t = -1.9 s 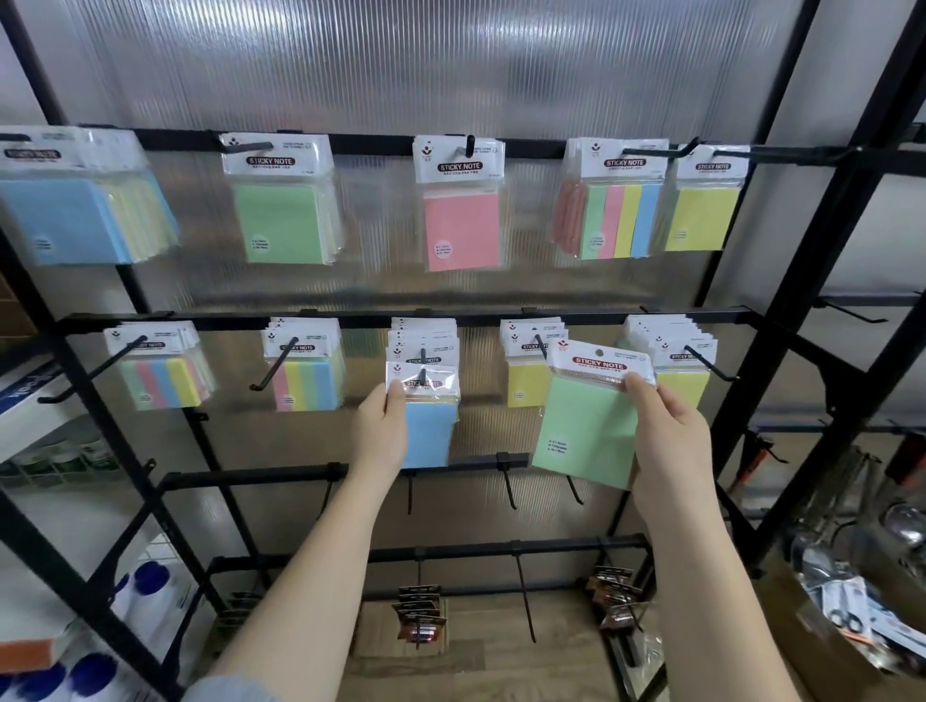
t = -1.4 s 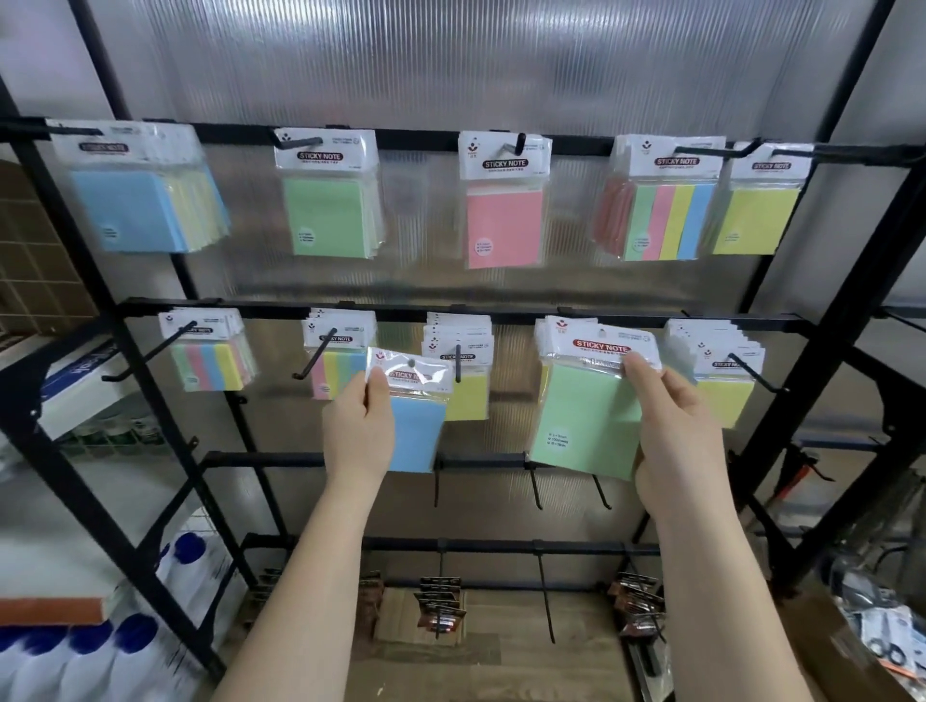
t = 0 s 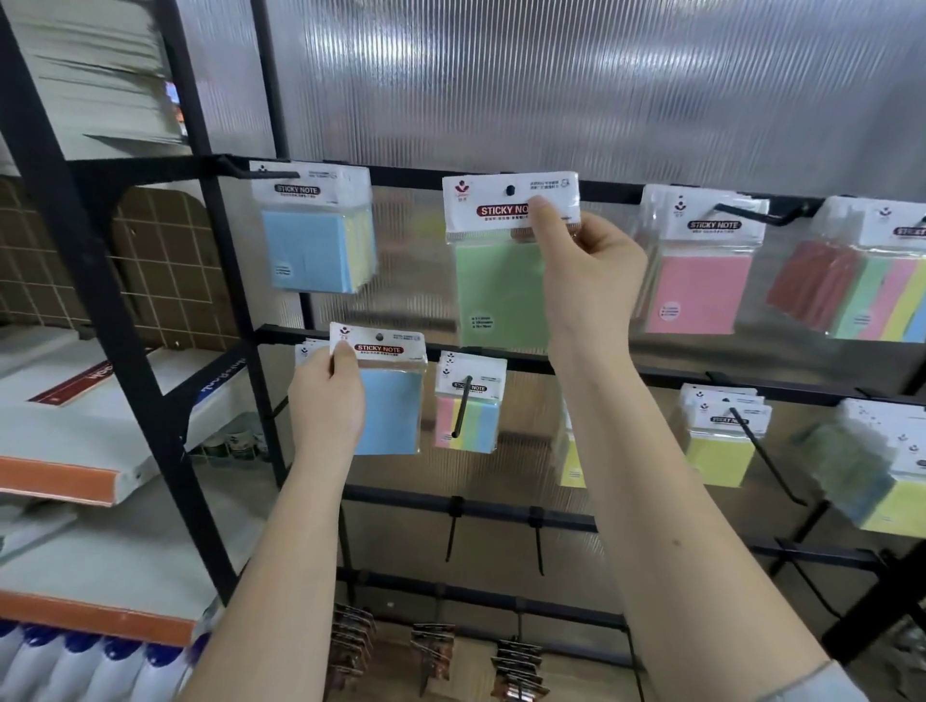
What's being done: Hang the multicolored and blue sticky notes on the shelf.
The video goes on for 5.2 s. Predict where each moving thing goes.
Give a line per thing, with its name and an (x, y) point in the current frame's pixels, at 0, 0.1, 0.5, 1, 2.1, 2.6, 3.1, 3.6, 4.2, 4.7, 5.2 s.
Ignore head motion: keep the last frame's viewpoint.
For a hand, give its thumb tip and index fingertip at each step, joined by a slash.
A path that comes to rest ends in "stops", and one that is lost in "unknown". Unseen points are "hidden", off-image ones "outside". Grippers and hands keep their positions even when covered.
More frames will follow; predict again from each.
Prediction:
blue sticky note pack: (383, 391) (384, 393) (382, 410) (371, 416) (243, 243) (239, 231) (244, 227) (297, 231) stops
left hand: (336, 337)/(356, 373) (337, 339)/(359, 371) (332, 358)/(354, 385) (321, 360)/(341, 383) (198, 174)/(213, 209) (191, 164)/(207, 201) (195, 162)/(218, 196) (272, 174)/(274, 195) (277, 211)/(250, 210) (277, 343)/(279, 336) (275, 357)/(284, 353)
right hand: (534, 202)/(518, 244) (532, 208)/(521, 254) (525, 208)/(545, 243) (522, 205)/(556, 211) (465, 416)/(460, 418) (465, 415)/(469, 407) (462, 409)/(475, 398) (482, 390)/(471, 401) (491, 387)/(482, 395) (488, 400)/(488, 402) (474, 417)/(468, 415)

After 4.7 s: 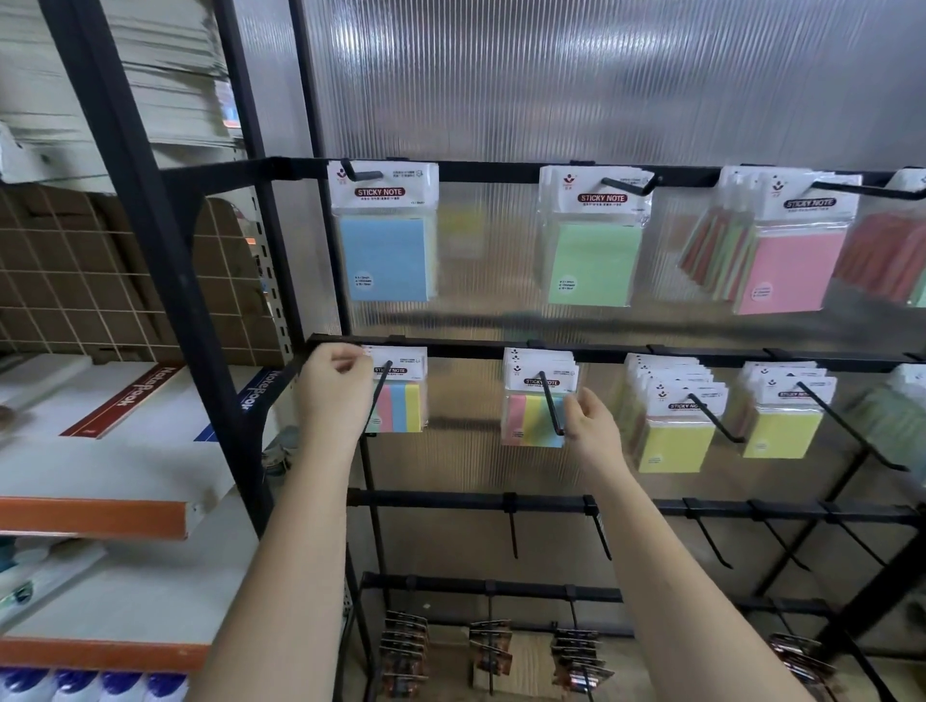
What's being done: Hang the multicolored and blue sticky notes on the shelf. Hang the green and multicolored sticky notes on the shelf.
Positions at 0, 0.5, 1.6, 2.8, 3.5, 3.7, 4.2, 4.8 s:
pink-yellow-green-blue striped sticky note pack: (538, 404) (527, 413) (573, 458) (566, 469) (553, 477) (558, 471) (665, 479) outside
green-pink-blue-yellow striped sticky note pack: (395, 394) (395, 394) (395, 394) (400, 407) (357, 479) (356, 474) (448, 455) (667, 449)
left hand: (360, 353)/(357, 346) (360, 368)/(363, 363) (365, 369)/(372, 372) (377, 383)/(390, 394) (312, 427)/(334, 444) (310, 420)/(330, 433) (416, 381)/(411, 433) (628, 366)/(618, 415)
right hand: (569, 395)/(562, 396) (552, 413)/(542, 411) (605, 407)/(624, 443) (609, 425)/(626, 464) (596, 428)/(619, 470) (602, 423)/(609, 467) (713, 430)/(719, 463) outside

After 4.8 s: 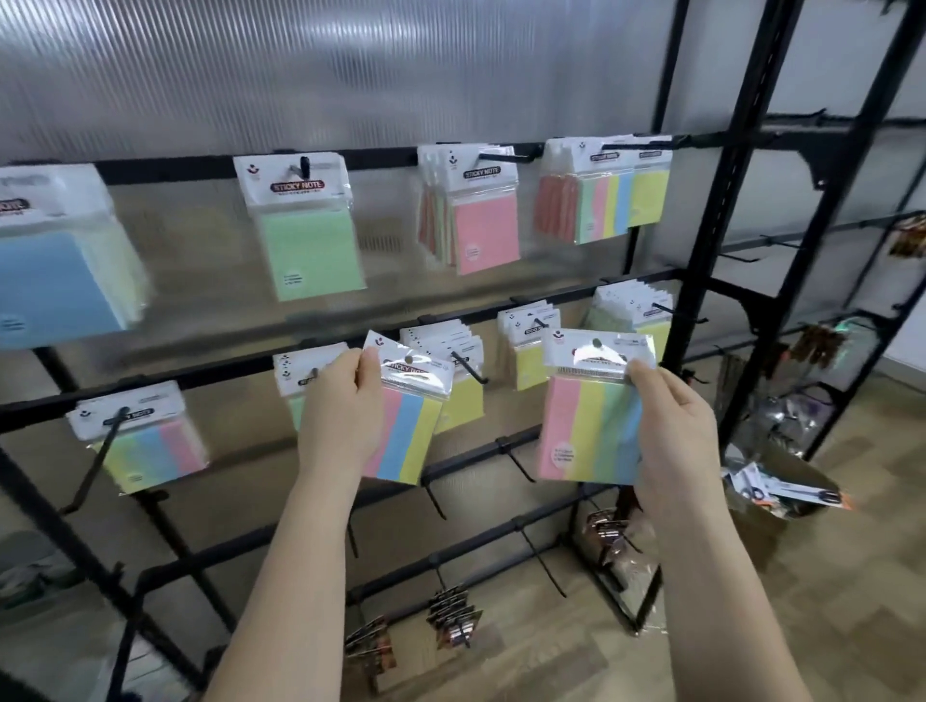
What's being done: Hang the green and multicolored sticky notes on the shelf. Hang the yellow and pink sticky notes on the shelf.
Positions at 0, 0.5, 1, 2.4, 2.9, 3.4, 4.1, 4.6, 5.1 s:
pink-yellow-green-blue striped sticky note pack: (593, 408) (688, 356) (649, 310) (683, 190) (666, 192) (613, 191) (612, 191) (612, 191) hidden
green-pink-blue-yellow striped sticky note pack: (404, 411) (505, 380) (495, 349) (556, 338) (547, 331) (548, 331) (562, 316) (660, 216) (667, 190)
left hand: (364, 344)/(364, 393) (464, 322)/(466, 364) (469, 286)/(465, 323) (523, 285)/(537, 318) (516, 277)/(525, 311) (519, 275)/(529, 311) (540, 257)/(529, 295) (664, 167)/(655, 176) (668, 142)/(668, 149)
right hand: (629, 358)/(606, 383) (713, 304)/(710, 331) (679, 263)/(659, 279) (705, 138)/(697, 167) (685, 147)/(693, 185) (621, 152)/(647, 174) (676, 213)/(663, 219) (682, 293)/(665, 295) (689, 293)/(673, 296)

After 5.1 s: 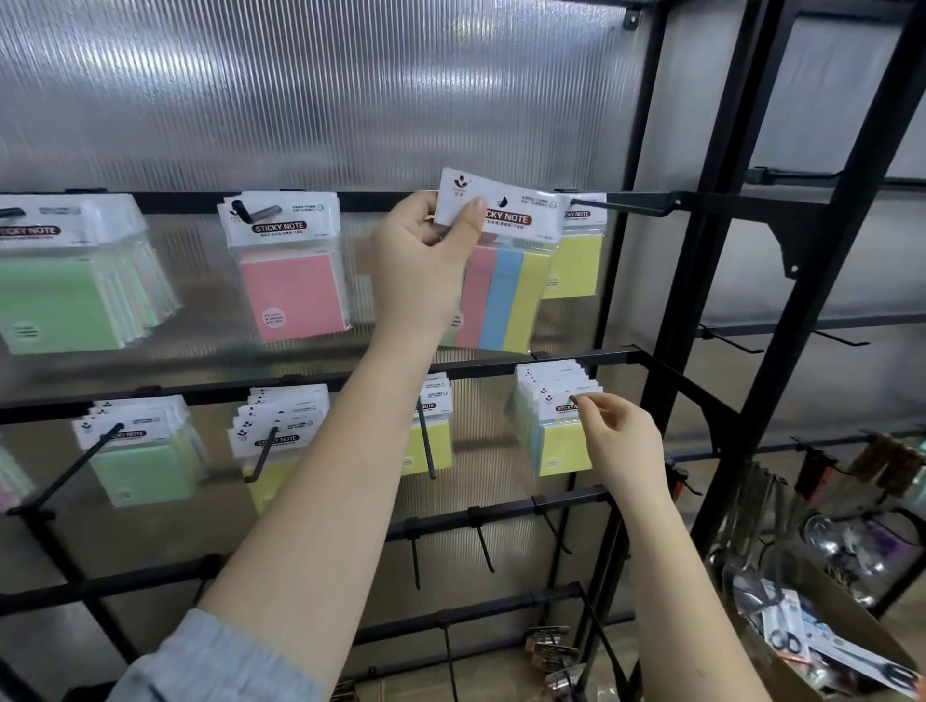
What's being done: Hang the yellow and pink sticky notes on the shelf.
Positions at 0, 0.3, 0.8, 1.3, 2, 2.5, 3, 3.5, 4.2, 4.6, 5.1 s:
green-pink-blue-yellow striped sticky note pack: (498, 266) (502, 264) (481, 258) stops
yellow sticky note pack: (428, 431) (428, 431) (428, 431) (428, 431) (428, 431) (409, 438) (423, 471) (430, 524) (441, 516) (437, 492) (434, 457)
yellow sticky note pack: (271, 463) (271, 463) (271, 463) (271, 463) (271, 463) (271, 463) (271, 463) (271, 463) (261, 482) (222, 535) (212, 517)
left hand: (478, 204)/(478, 214) (484, 201)/(477, 225) (466, 201)/(448, 228) (441, 215)/(428, 219) (299, 364)/(315, 371) (225, 394)/(242, 396) (201, 433)/(221, 434) (234, 458)/(240, 456) (250, 443)/(274, 469) (214, 456)/(230, 492) (212, 421)/(203, 477)
right hand: (585, 396)/(574, 394) (586, 397)/(575, 395) (580, 396)/(569, 394) (571, 399)/(559, 397) (465, 417)/(469, 406) (443, 415)/(445, 419) (449, 431)/(459, 453) (471, 461)/(476, 491) (493, 453)/(501, 494) (488, 420)/(497, 470) (484, 400)/(461, 436)

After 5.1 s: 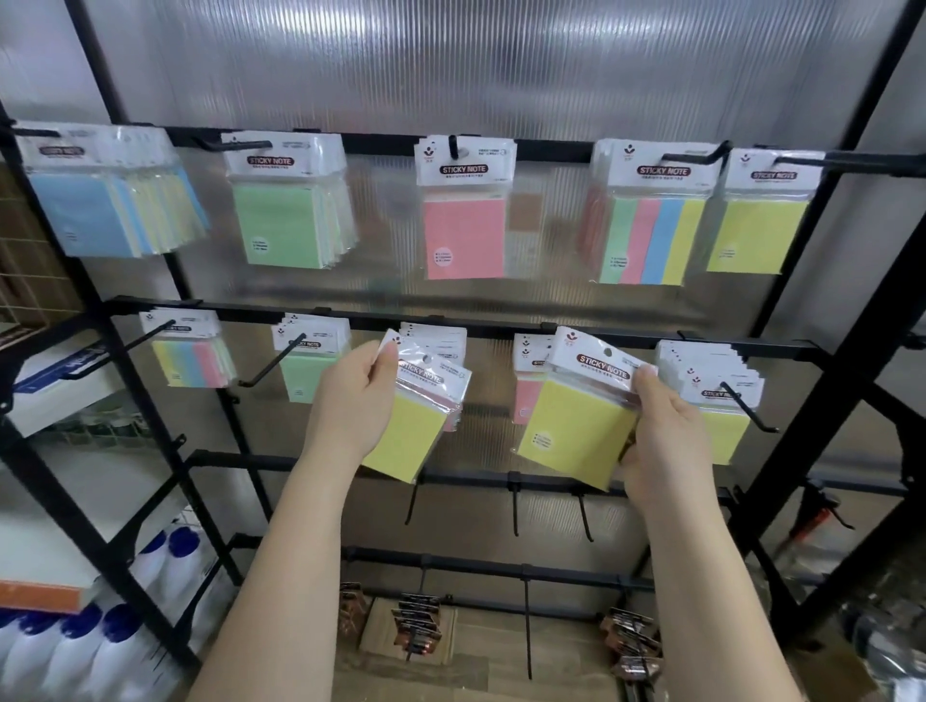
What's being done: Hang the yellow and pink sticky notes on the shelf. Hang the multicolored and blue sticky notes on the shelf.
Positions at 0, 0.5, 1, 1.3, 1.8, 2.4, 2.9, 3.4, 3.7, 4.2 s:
yellow sticky note pack: (584, 408) (783, 377) outside outside outside (838, 228) (765, 214) (785, 213) stops
yellow sticky note pack: (414, 410) (623, 395) (714, 419) (714, 402) (695, 382) (673, 373) (668, 371) (681, 372) (677, 383) (889, 285)
left hand: (390, 338)/(378, 384) (550, 318)/(542, 359) (605, 339)/(611, 381) (619, 326)/(614, 370) (623, 308)/(619, 346) (613, 301)/(615, 338) (614, 300)/(611, 341) (618, 301)/(628, 344) (627, 307)/(623, 348) (834, 197)/(807, 259)
right hand: (640, 363)/(612, 394) (827, 317)/(783, 341) outside outside outside (869, 159)/(862, 192) (782, 169)/(803, 179) (841, 276)/(808, 287) (775, 399)/(742, 410) (776, 413)/(748, 424)

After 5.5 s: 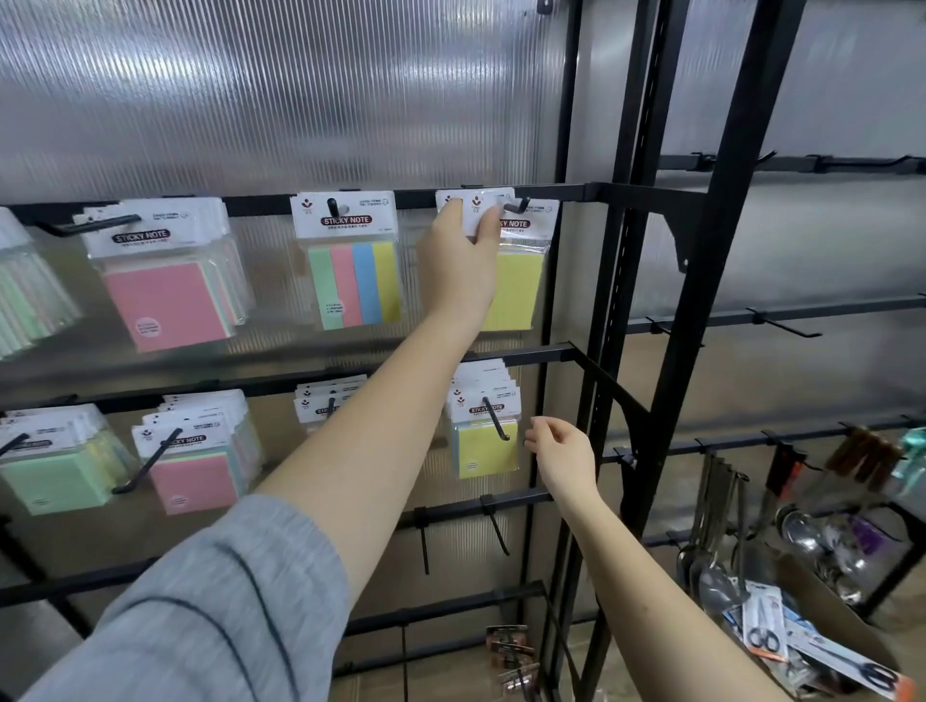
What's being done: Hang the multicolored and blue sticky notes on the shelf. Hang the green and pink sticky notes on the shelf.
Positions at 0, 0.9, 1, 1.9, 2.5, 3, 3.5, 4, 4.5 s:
yellow sticky note pack: (514, 265) (486, 247) (486, 247) (474, 247) stops
yellow sticky note pack: (486, 434) (486, 434) (486, 434) (477, 445) (514, 477) (520, 428) (505, 422) (487, 420) (482, 383)
pink sticky note pack: (321, 404) (321, 404) (321, 404) (321, 404) (321, 404) (341, 436) (322, 468) (276, 521) (296, 457)
left hand: (489, 202)/(475, 241) (470, 215)/(421, 222) (468, 216)/(423, 221) (370, 371)/(381, 375) (299, 409)/(292, 399) (322, 421)/(321, 427) (303, 422)/(319, 439) (291, 461)/(275, 506) (286, 395)/(280, 441)
right hand: (539, 420)/(527, 420) (537, 413)/(528, 411) (538, 412)/(527, 409) (504, 418)/(494, 434) (543, 419)/(540, 451) (555, 366)/(532, 403) (545, 357)/(511, 383) (522, 361)/(490, 384) (517, 322)/(482, 348)

